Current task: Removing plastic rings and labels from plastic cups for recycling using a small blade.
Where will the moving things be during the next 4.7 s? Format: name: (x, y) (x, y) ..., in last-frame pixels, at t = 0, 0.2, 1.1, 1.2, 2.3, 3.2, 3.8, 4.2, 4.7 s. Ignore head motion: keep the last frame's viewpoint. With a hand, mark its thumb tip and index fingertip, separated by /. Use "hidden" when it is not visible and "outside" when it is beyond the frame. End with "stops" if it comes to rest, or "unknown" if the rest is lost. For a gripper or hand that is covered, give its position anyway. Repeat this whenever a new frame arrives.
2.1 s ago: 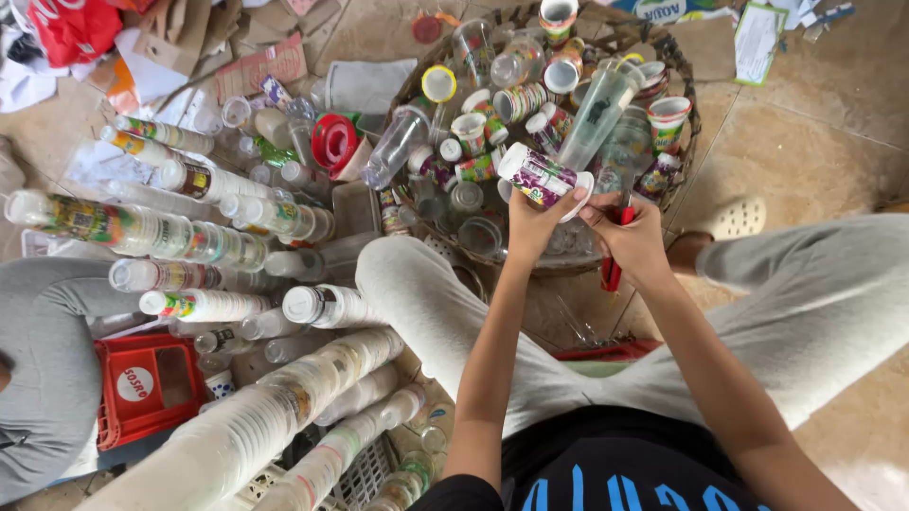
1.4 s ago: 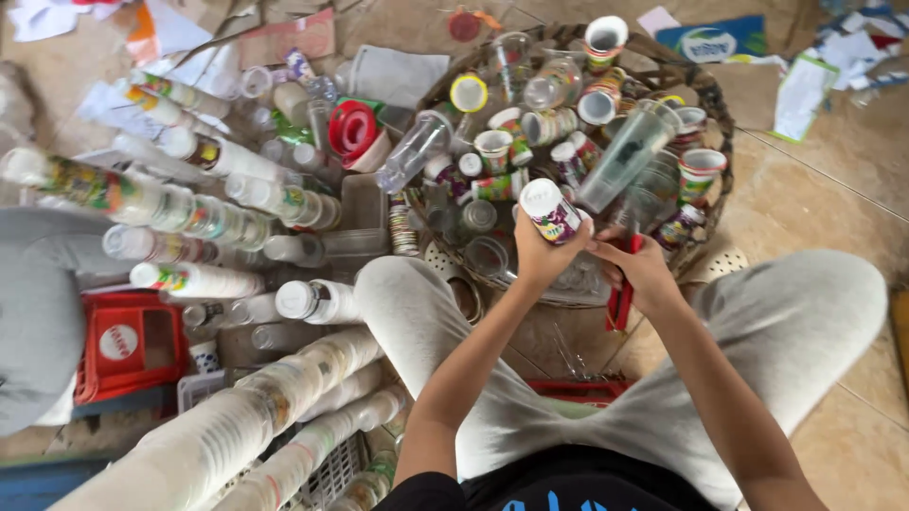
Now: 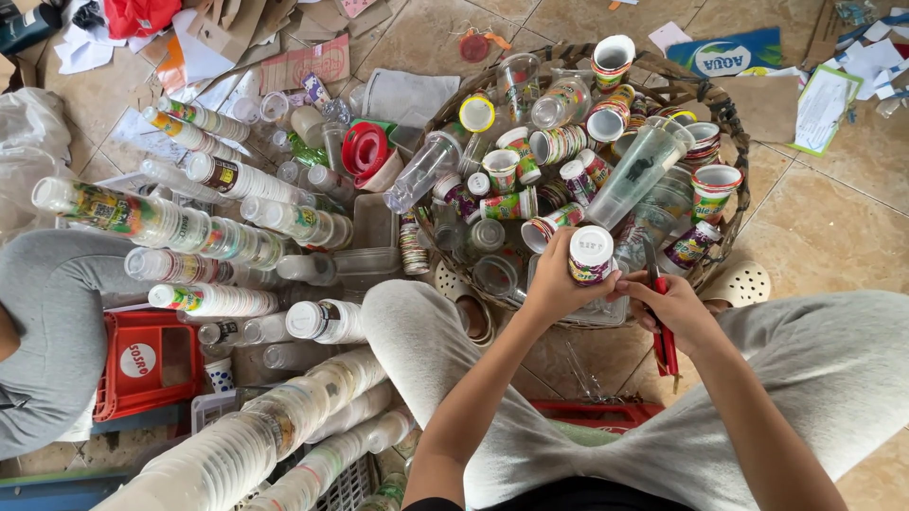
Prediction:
purple-labeled white plastic cup: (591, 255) (594, 256) (582, 248) (583, 249) (578, 239) (581, 243) (570, 258) (560, 252) (497, 211)
red utility knife: (663, 321) (656, 319) (651, 311) (652, 310) (648, 305) (652, 314) (642, 311) (624, 296) (635, 277)
left hand: (614, 273)/(589, 239) (616, 271)/(592, 239) (616, 270)/(581, 227) (615, 270)/(581, 226) (612, 263)/(582, 229) (614, 257)/(584, 237) (614, 256)/(597, 248) (590, 242)/(563, 241) (512, 197)/(499, 207)
right hand: (621, 283)/(618, 278) (615, 283)/(616, 278) (619, 285)/(617, 281) (620, 282)/(617, 278) (617, 280)/(614, 274) (628, 275)/(623, 270) (628, 268)/(624, 269) (610, 258)/(608, 260) (603, 235)/(602, 245)

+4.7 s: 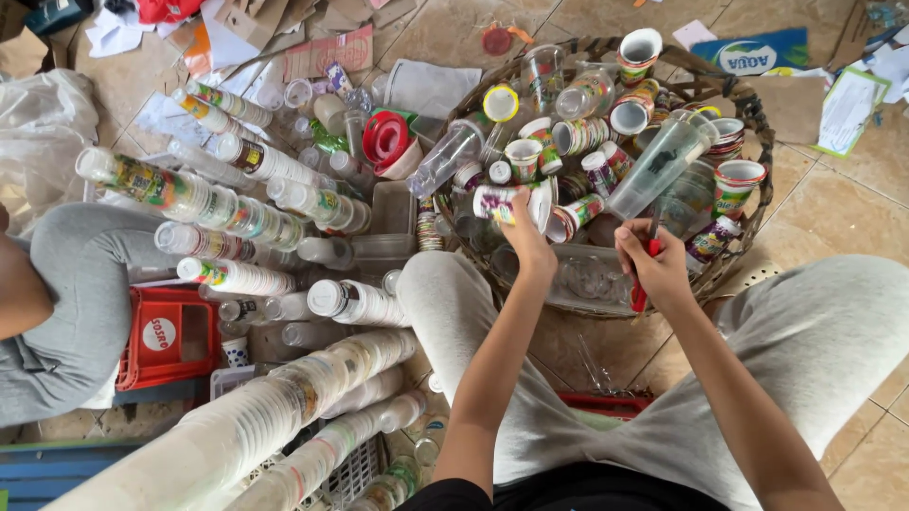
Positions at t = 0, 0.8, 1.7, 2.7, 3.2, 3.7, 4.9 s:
purple-labeled white plastic cup: (508, 204) (523, 210) (550, 209) (561, 277) (574, 284) (567, 277) (586, 265)
red utility knife: (646, 268) (614, 248) (637, 249) (644, 304) (645, 307) (645, 310) (656, 306)
left hand: (524, 190)/(510, 200) (558, 196)/(538, 189) (602, 179)/(502, 192) (607, 244)/(525, 247) (625, 256)/(543, 249) (616, 250)/(540, 241) (637, 244)/(590, 235)
right hand: (615, 227)/(614, 237) (558, 244)/(571, 235) (622, 246)/(617, 234) (638, 300)/(620, 315) (619, 291)/(609, 316) (633, 307)/(619, 316) (643, 305)/(642, 321)

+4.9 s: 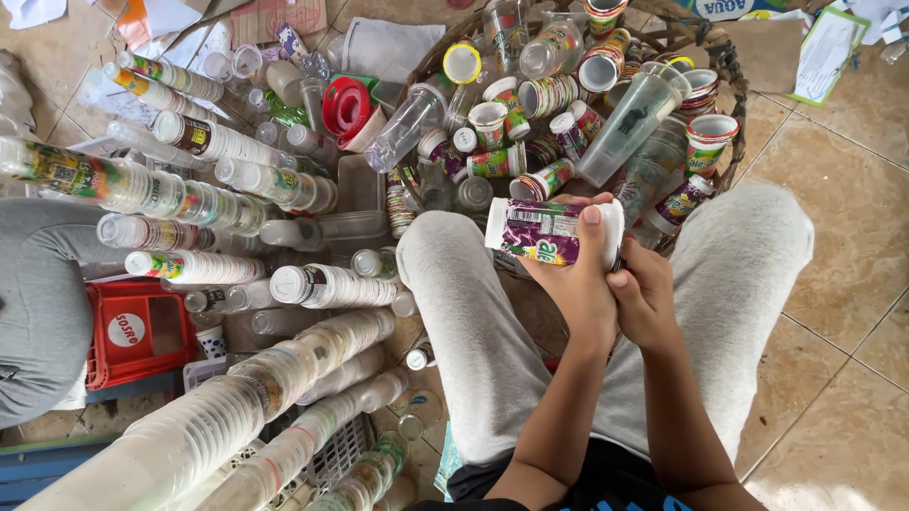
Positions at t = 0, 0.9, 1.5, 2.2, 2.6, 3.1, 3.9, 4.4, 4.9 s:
purple-labeled white plastic cup: (551, 231) (547, 232) (552, 260) (573, 259) (565, 254) (550, 253) (541, 235) (536, 219) (544, 213)
red utility knife: (628, 270) (623, 265) (651, 283) (661, 281) (652, 274) (634, 275) (613, 279) (612, 277) (616, 290)
left hand: (602, 206)/(555, 199) (596, 212)/(536, 201) (628, 253)/(538, 225) (639, 244)/(557, 220) (628, 238)/(548, 213) (610, 236)/(533, 219) (597, 222)/(530, 207) (581, 213)/(525, 195) (590, 213)/(537, 188)
right hand: (613, 269)/(615, 286) (611, 253)/(606, 273) (641, 286)/(631, 296) (653, 282)/(638, 288) (646, 274)/(637, 291) (631, 264)/(611, 284) (619, 231)/(599, 257) (608, 221)/(599, 252) (618, 227)/(597, 222)

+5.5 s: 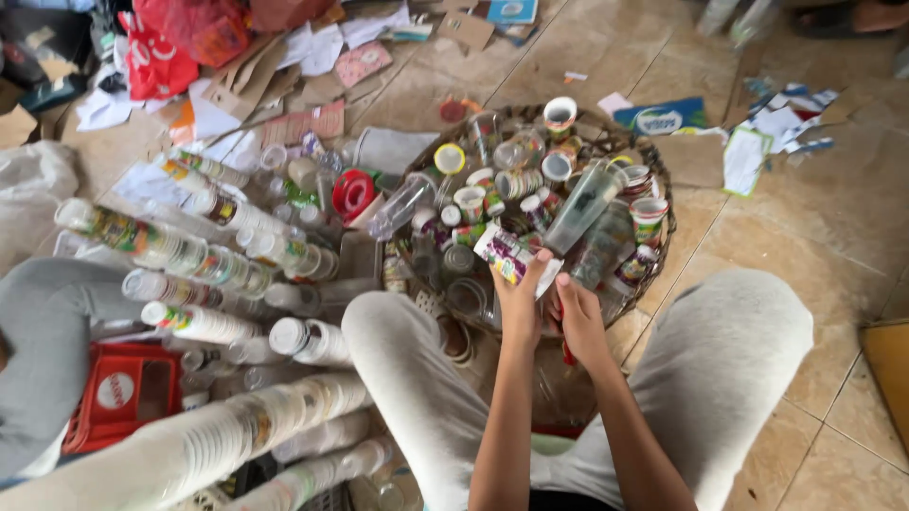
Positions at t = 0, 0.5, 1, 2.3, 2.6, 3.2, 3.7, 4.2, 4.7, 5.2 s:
purple-labeled white plastic cup: (514, 258) (508, 249) (492, 248) (490, 268) (484, 271) (489, 263) (488, 265) (494, 262) (506, 256) (504, 264)
red utility knife: (567, 326) (567, 289) (537, 293) (533, 295) (530, 298) (534, 290) (532, 295) (534, 289) (553, 285) (573, 300)
left hand: (554, 253)/(509, 240) (549, 247)/(518, 240) (519, 231)/(502, 240) (511, 250)/(505, 255) (503, 255)/(495, 257) (512, 249)/(506, 250) (507, 255)/(501, 255) (515, 254)/(501, 249) (489, 237)/(512, 235) (534, 249)/(488, 247)
right hand: (566, 273)/(557, 310) (559, 259)/(564, 305) (525, 285)/(530, 291) (519, 290)/(521, 294) (514, 297)/(515, 295) (519, 287)/(519, 290) (518, 292)/(517, 291) (519, 285)/(519, 286) (542, 281)/(547, 253) (548, 267)/(552, 272)

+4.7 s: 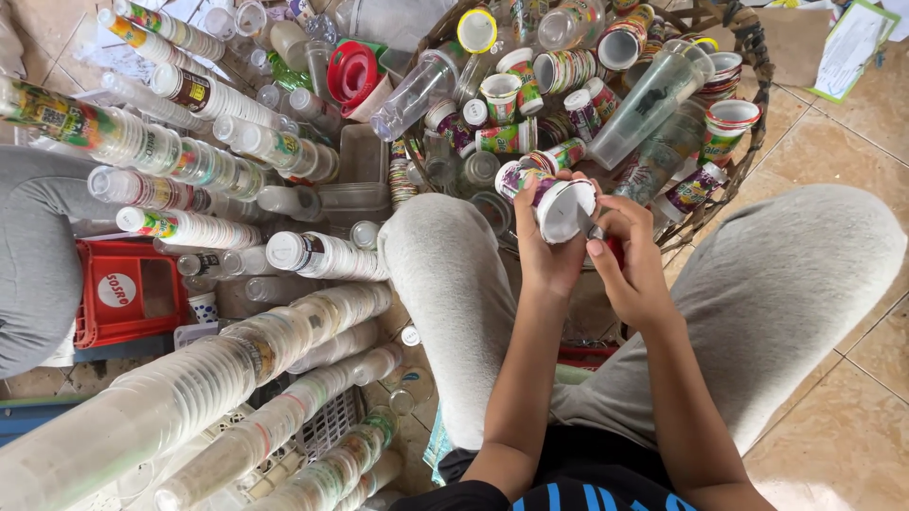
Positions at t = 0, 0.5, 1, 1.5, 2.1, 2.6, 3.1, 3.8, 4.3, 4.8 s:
purple-labeled white plastic cup: (548, 200) (546, 212) (553, 215) (536, 197) (567, 193) (560, 199) (570, 209) (545, 218) (525, 220) (514, 220)
red utility knife: (608, 244) (626, 257) (629, 260) (647, 228) (645, 228) (656, 223) (663, 254) (620, 256) (605, 258) (604, 272)
left hand: (528, 175)/(558, 173) (587, 194)/(527, 188) (594, 198)/(531, 197) (548, 199)/(533, 173) (549, 189)/(582, 169) (558, 195)/(585, 171) (551, 207)/(576, 172) (531, 195)/(543, 180) (520, 197)/(526, 181) (483, 197)/(523, 182)
right hand: (595, 239)/(605, 202) (599, 215)/(602, 220) (609, 205)/(608, 212) (614, 211)/(611, 216) (624, 212)/(618, 225) (649, 217)/(637, 228) (652, 249)/(640, 255) (597, 245)/(597, 258) (578, 247)/(582, 250) (571, 263)/(577, 258)

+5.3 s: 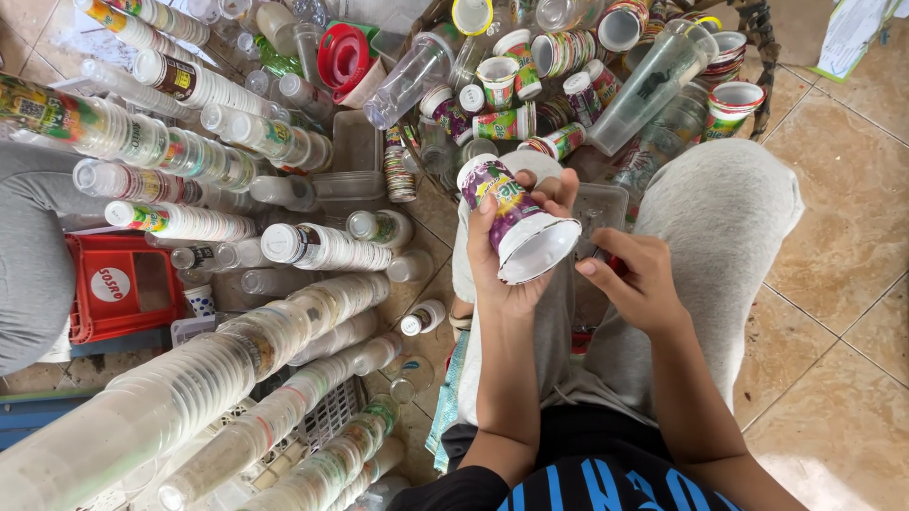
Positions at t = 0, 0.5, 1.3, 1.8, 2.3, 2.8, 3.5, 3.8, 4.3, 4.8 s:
purple-labeled white plastic cup: (514, 216) (529, 225) (540, 223) (543, 221) (552, 220) (552, 189) (544, 145) (550, 146) (541, 152) (545, 158)
red utility knife: (612, 261) (612, 261) (619, 260) (619, 259) (621, 248) (713, 227) (653, 186) (651, 184) (656, 181) (667, 152)
left hand: (488, 199)/(521, 176) (506, 192)/(515, 170) (515, 191)/(526, 170) (521, 190)/(533, 169) (531, 193)/(534, 177) (528, 167)/(525, 174) (530, 143)/(537, 114) (540, 140)/(551, 118) (525, 138)/(537, 121) (524, 142)/(544, 121)
right hand: (583, 257)/(587, 255) (584, 256)/(591, 256) (586, 254)/(595, 254) (588, 251)/(597, 254) (595, 237)/(604, 267) (748, 132)/(722, 183) (607, 168)/(610, 161) (610, 165)/(607, 164) (615, 165)/(621, 164) (623, 136)/(630, 154)

